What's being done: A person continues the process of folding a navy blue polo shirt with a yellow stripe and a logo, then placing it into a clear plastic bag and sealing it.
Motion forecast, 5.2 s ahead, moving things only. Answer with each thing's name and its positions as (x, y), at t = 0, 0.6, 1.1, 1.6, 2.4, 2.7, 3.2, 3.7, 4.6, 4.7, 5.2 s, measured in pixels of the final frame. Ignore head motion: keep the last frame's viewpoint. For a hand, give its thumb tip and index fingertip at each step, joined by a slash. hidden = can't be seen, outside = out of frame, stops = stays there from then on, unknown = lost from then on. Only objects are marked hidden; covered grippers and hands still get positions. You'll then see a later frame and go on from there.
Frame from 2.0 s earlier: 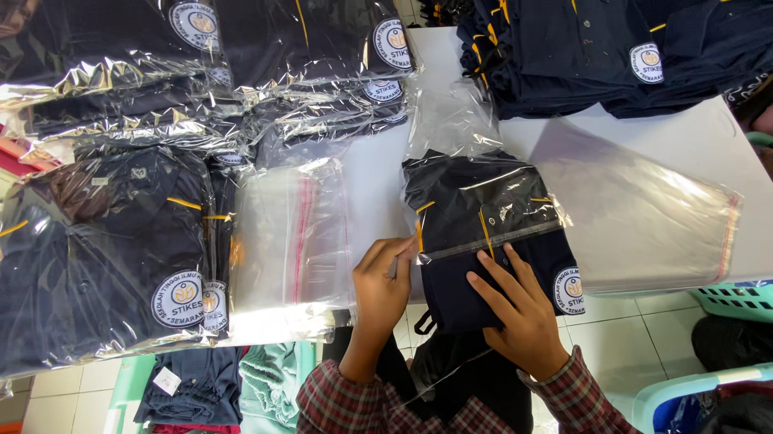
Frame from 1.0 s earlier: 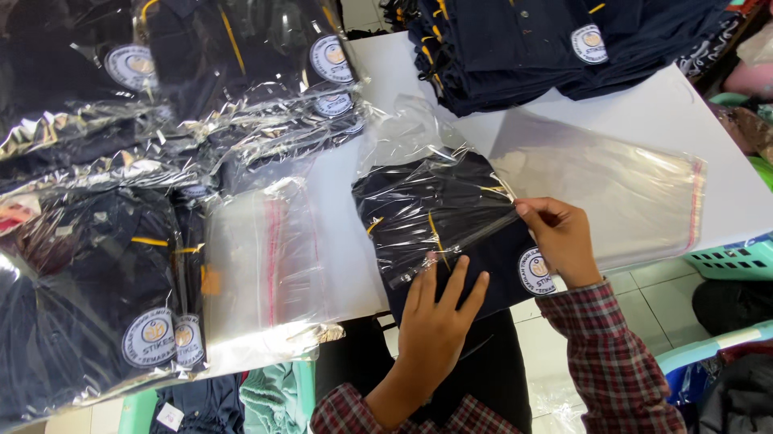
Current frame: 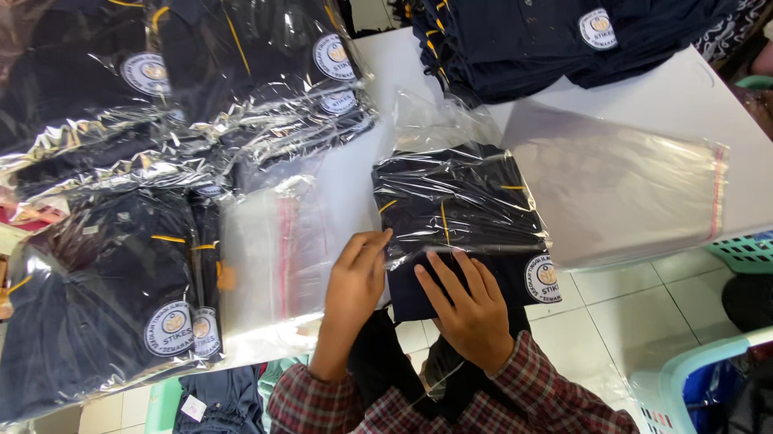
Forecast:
folded navy polo set with yellow stripe: (459, 229) (450, 218) (448, 219) (445, 202) (449, 200) (450, 194) (455, 181) (453, 171) stops
clear plastic bag: (453, 181) (442, 179) (441, 184) (446, 177) (450, 169) (451, 164) (450, 157) (450, 154) (451, 160) stops
left hand: (378, 251)/(390, 231) (373, 265)/(382, 245) (503, 282)/(520, 268) (496, 260)/(501, 244) (364, 225)/(376, 208) (368, 236)/(380, 222) (375, 220)/(389, 210) (358, 224)/(367, 200) (375, 225)/(388, 218) (374, 223)/(386, 214) (384, 218)/(391, 208)
right hand: (447, 285)/(418, 268) (410, 304)/(419, 265) (531, 230)/(528, 227) (527, 254)/(528, 256) (390, 269)/(382, 248) (407, 245)/(383, 224) (396, 238)/(391, 198) (411, 234)/(391, 196) (414, 220)/(399, 186) (407, 234)/(396, 192) (435, 228)/(421, 189)

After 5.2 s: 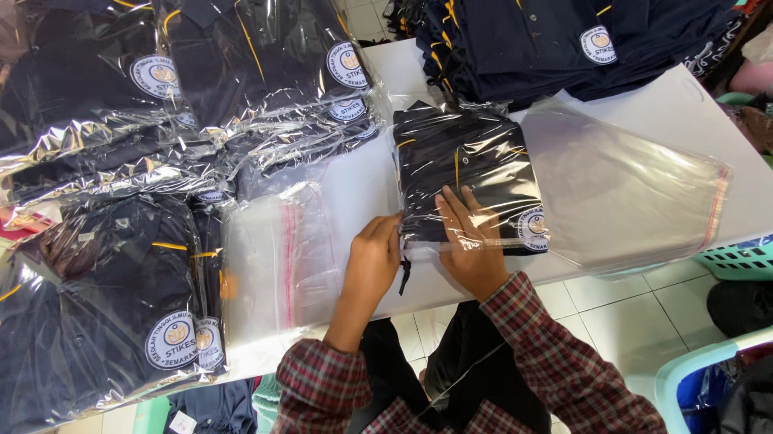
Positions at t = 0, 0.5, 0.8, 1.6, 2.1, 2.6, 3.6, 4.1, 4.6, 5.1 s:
folded navy polo set with yellow stripe: (467, 181) (468, 177) (465, 180) (455, 180) (457, 181) (456, 185) (455, 191) (431, 261) (426, 270) (427, 269)
clear plastic bag: (466, 172) (466, 174) (464, 180) (453, 181) (460, 184) (455, 194) (455, 187) (430, 255) stops
left hand: (396, 226)/(404, 216) (423, 249)/(406, 219) (414, 268)/(414, 255) (525, 285)/(516, 249) (518, 281)/(505, 239) (335, 244)/(335, 216) (349, 156)/(356, 137) (356, 181)/(339, 172) (343, 168)/(354, 185) (339, 173)/(350, 182)
right hand: (446, 237)/(435, 197) (462, 232)/(466, 197) (447, 231)/(438, 194) (532, 239)/(535, 235) (528, 275)/(527, 280) (545, 257)/(534, 243) (595, 104)/(571, 106) (509, 169)/(499, 153) (478, 151)/(477, 158) (480, 141)/(479, 159)

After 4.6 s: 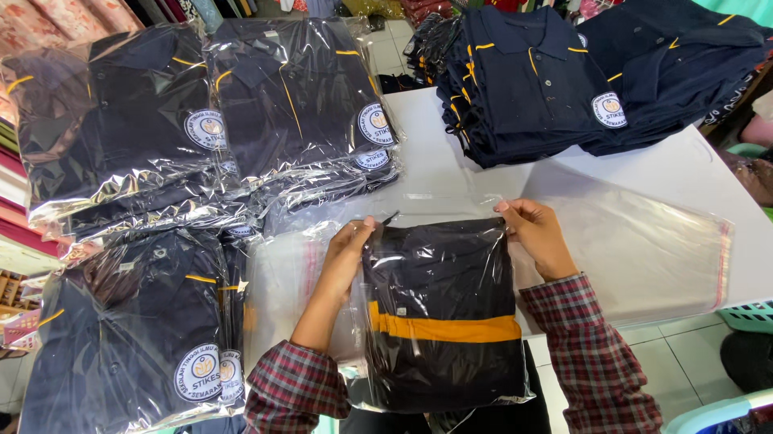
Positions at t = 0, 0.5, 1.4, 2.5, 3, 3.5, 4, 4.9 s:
left hand: (370, 216)/(379, 230) (364, 216)/(373, 223) (484, 203)/(486, 199) (458, 184)/(460, 179) (441, 196)/(435, 196) (425, 182)/(424, 187) (408, 202)/(399, 202) (361, 205)/(357, 210)

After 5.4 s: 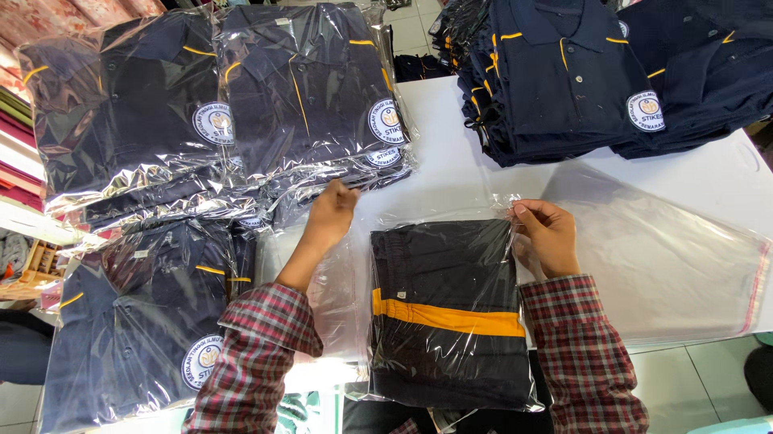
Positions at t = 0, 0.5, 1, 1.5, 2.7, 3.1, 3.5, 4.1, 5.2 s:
left hand: (358, 193)/(351, 201) (324, 254)/(302, 241) (325, 238)/(316, 240) (424, 254)/(409, 229) (422, 260)/(409, 233) (413, 250)/(407, 231) (367, 220)/(366, 198) (376, 212)/(381, 219) (371, 213)/(380, 208)
right hand: (516, 207)/(515, 202) (514, 207)/(513, 202) (515, 207)/(514, 202) (516, 205)/(517, 201) (391, 209)/(389, 211) (385, 214)/(381, 215) (389, 213)/(386, 216) (445, 178)/(436, 166) (506, 207)/(502, 198)

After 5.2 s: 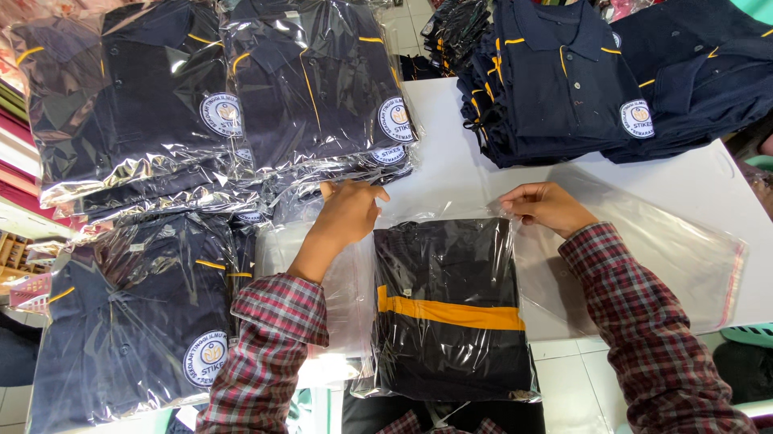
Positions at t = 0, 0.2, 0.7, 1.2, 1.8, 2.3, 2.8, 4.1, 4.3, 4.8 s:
left hand: (373, 211)/(383, 207) (374, 212)/(383, 203) (391, 205)/(394, 184) (373, 189)/(379, 188) (437, 227)/(439, 220) (471, 267)/(459, 233) (471, 269)/(437, 218) (416, 225)/(415, 210) (415, 217)/(411, 220) (414, 214)/(416, 216)
right hand: (504, 209)/(501, 199) (506, 205)/(504, 203) (506, 202)/(506, 201) (507, 202)/(507, 201) (509, 200)/(506, 194) (417, 211)/(415, 210) (420, 199)/(418, 205) (421, 212)/(414, 207) (425, 212)/(417, 202) (484, 208)/(482, 205)

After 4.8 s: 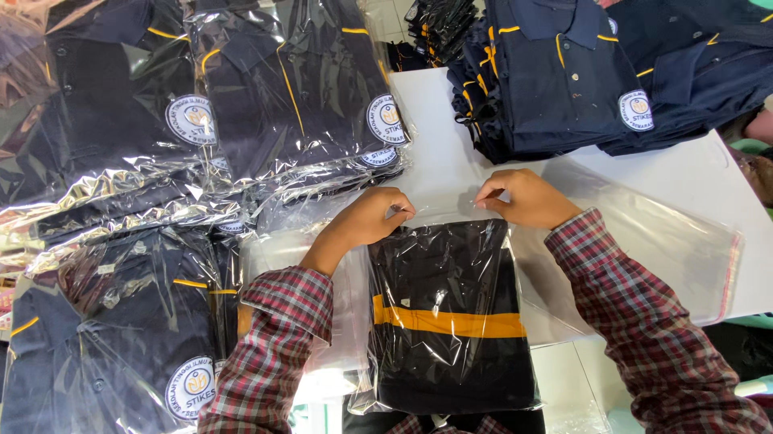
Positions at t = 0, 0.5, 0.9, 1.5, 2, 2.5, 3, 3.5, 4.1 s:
folded navy polo set with yellow stripe: (447, 316) (447, 316) (447, 316) (447, 316) (447, 316) (447, 316) (447, 316) (450, 314) (458, 302)
left hand: (406, 216)/(409, 217) (410, 205)/(410, 206) (422, 174)/(420, 181) (417, 65)/(430, 71) (300, 242)/(322, 229) (334, 280)/(320, 317) (369, 261)/(366, 257) (408, 332)/(379, 357) (409, 385)/(375, 366)
right hand: (480, 206)/(477, 204) (500, 198)/(492, 185) (454, 288)/(450, 269) (464, 286)/(457, 271) (496, 208)/(502, 192) (496, 199)/(494, 197) (499, 194)/(512, 180) (426, 251)/(434, 236) (456, 252)/(448, 230)

